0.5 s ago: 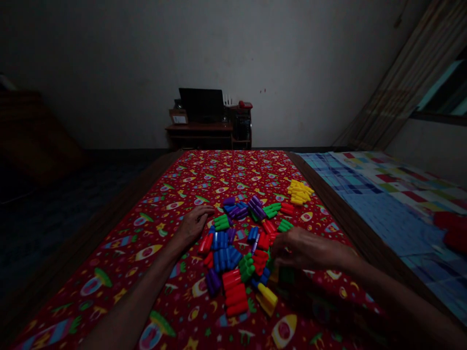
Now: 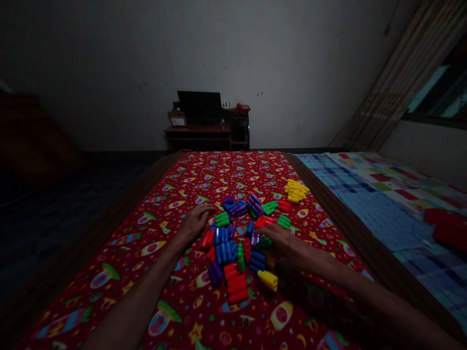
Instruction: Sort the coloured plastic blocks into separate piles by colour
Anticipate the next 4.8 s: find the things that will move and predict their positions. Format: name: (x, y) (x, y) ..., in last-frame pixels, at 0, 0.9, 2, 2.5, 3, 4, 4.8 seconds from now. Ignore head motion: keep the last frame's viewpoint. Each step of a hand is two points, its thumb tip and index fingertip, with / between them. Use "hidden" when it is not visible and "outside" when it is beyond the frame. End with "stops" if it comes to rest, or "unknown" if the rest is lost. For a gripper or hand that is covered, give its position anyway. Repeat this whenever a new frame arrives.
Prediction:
yellow plastic block: (271, 261) (292, 188) hidden hidden hidden hidden hidden
yellow plastic block: (268, 280) (268, 280) (266, 278) (262, 238) (236, 211) (299, 188) hidden
left hand: (209, 212)/(215, 212) (208, 211)/(215, 212) (209, 211)/(215, 212) (209, 211)/(216, 211) (225, 215)/(228, 212) (219, 213)/(225, 207) (213, 209)/(217, 202)
right hand: (273, 251)/(256, 234) (291, 192)/(292, 190) (282, 299)/(258, 284) (266, 241)/(256, 236) (237, 206)/(237, 216) (308, 178)/(304, 180) (254, 211)/(248, 201)

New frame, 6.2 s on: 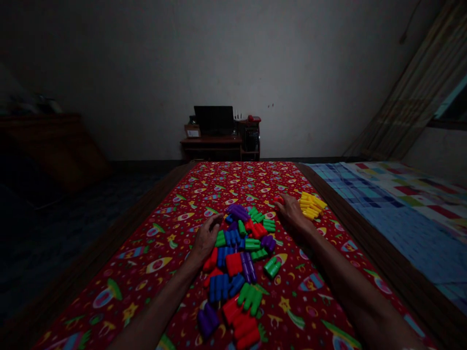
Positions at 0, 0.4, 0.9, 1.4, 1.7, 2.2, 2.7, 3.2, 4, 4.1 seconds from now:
red plastic block: (258, 230) (249, 225) (279, 202) hidden hidden hidden hidden hidden hidden hidden
red plastic block: hidden hidden (253, 213) (256, 208) (280, 201) (280, 206) stops
red plastic block: hidden hidden (256, 234) (256, 234) (256, 234) (256, 234) (256, 233) (276, 203) hidden hidden
left hand: (218, 224)/(223, 215) (219, 225)/(224, 218) (219, 225)/(226, 219) (219, 225)/(226, 220) (219, 225)/(225, 221) (220, 224)/(226, 221) stops
right hand: (276, 202)/(276, 196) (252, 234)/(255, 230) (277, 203)/(275, 198) (260, 211)/(257, 212) (281, 199)/(278, 200) (254, 216)/(253, 216) (256, 233)/(254, 228) (276, 206)/(272, 207) (251, 232)/(247, 232) (250, 233)/(247, 233)

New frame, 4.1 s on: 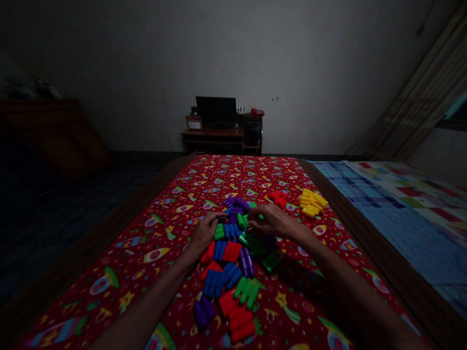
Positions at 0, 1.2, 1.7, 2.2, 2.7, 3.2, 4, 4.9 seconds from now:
red plastic block: (232, 252) hidden (229, 227) (239, 212) (235, 207) hidden hidden hidden
red plastic block: (212, 269) (212, 269) (212, 269) (212, 269) (212, 269) (212, 226) (222, 217) (291, 199)
red plastic block: (228, 303) (228, 303) (228, 303) (228, 303) (243, 263) (254, 233) (248, 239) (248, 237)
purple plastic block: (204, 312) (204, 312) (204, 312) (204, 312) (201, 298) hidden hidden (205, 246)
left hand: (218, 220)/(228, 218) (218, 220)/(225, 215) (218, 219)/(223, 211) (218, 213)/(225, 209) (250, 337)/(271, 327) (247, 235)/(255, 220) (224, 217)/(221, 211) (249, 243)/(253, 231)
right hand: (249, 229)/(246, 228) (221, 254)/(217, 245) (234, 236)/(236, 236) (253, 210)/(251, 210) (239, 221)/(230, 209) (261, 195)/(256, 191) (260, 201)/(253, 197) (290, 202)/(288, 200)

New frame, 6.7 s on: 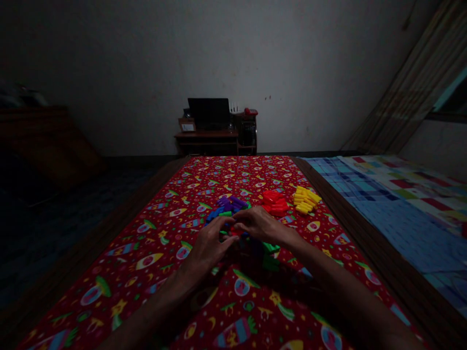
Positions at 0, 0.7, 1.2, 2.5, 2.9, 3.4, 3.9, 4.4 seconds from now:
red plastic block: (235, 230) (282, 196) hidden hidden hidden hidden hidden hidden
green plastic block: hidden (266, 218) (266, 218) (271, 229) (283, 227) (296, 227) (308, 228) (321, 228)
left hand: (235, 232)/(237, 222) (276, 271)/(282, 258) (282, 247)/(281, 234) (250, 231)/(256, 226) (251, 227)/(258, 222) (248, 258)/(258, 251) stops
right hand: (235, 226)/(230, 227) (284, 196)/(282, 197) (265, 207)/(266, 193) (271, 222)/(268, 223) (280, 219)/(274, 214) (292, 226)/(285, 214) (297, 209)/(301, 191) (294, 204)/(295, 190)

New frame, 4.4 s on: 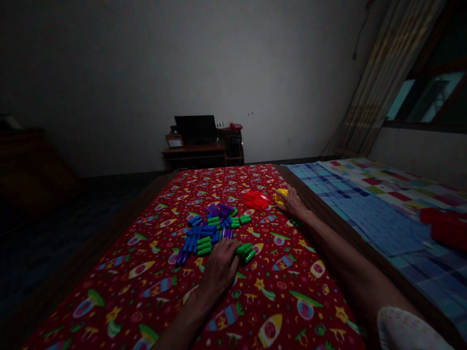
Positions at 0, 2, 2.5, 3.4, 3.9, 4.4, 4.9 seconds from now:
green plastic block: (245, 220) (260, 213) (290, 214) (292, 214) hidden hidden hidden
green plastic block: (204, 246) (205, 246) (207, 244) (298, 218) hidden hidden hidden
green plastic block: hidden (233, 250) (233, 250) (237, 251) (239, 243) (303, 206) hidden
left hand: (235, 254)/(244, 248) (198, 241)/(203, 233) (210, 245)/(208, 241) (236, 260)/(240, 249) (237, 244)/(233, 230) (252, 272)/(260, 257) (246, 256)/(247, 253)
right hand: (276, 206)/(276, 193) (261, 220)/(257, 214) (284, 216)/(279, 210) (300, 214)/(299, 216) (250, 235)/(244, 231) (304, 207)/(301, 202) (277, 209)/(273, 214)

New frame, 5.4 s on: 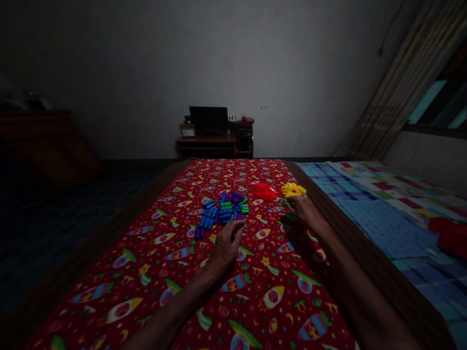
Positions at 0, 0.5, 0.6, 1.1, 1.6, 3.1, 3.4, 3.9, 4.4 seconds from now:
green plastic block: (244, 209) (244, 209) (244, 207) (291, 203) hidden hidden hidden hidden hidden
green plastic block: hidden hidden hidden hidden hidden hidden (238, 211) (239, 212) (292, 211)
left hand: (240, 231)/(245, 225) (211, 221)/(217, 212) stops
right hand: (285, 206)/(285, 208) (259, 210)/(255, 209) (249, 213)/(244, 213) (290, 209)/(287, 204) (257, 203)/(254, 198) (234, 222)/(235, 219) (242, 227)/(238, 221) (243, 220)/(242, 219) (294, 213)/(295, 220)

